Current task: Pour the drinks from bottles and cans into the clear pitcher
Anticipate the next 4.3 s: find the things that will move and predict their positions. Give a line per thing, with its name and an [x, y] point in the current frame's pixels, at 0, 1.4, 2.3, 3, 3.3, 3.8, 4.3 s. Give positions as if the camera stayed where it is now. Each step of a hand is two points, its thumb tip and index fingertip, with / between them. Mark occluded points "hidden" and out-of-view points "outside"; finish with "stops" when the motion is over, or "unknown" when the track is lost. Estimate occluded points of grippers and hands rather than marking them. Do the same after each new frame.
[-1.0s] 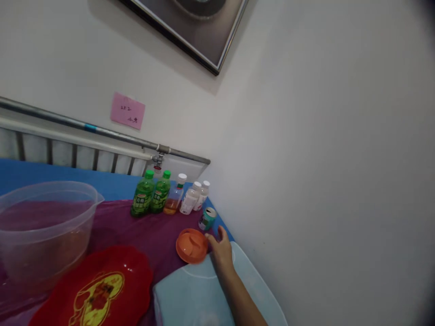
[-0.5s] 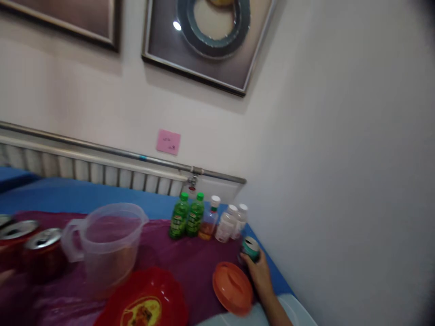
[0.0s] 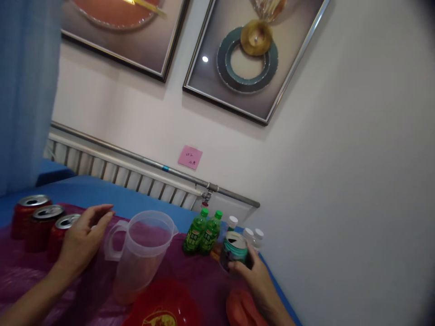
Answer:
teal drink can: [234, 252] [164, 223] [160, 224] [158, 224] [159, 226] [169, 222] [180, 233]
left hand: [111, 214]/[110, 208] [114, 229]/[123, 226] [114, 227]/[124, 226] [102, 226]/[118, 228] [106, 228]/[119, 233] [118, 233]/[122, 235] [117, 232]/[118, 240]
right hand: [234, 258]/[232, 237] [166, 223]/[157, 214] [162, 220]/[154, 217] [167, 218]/[153, 216] [164, 221]/[154, 216] [180, 226]/[167, 209] [192, 243]/[181, 217]

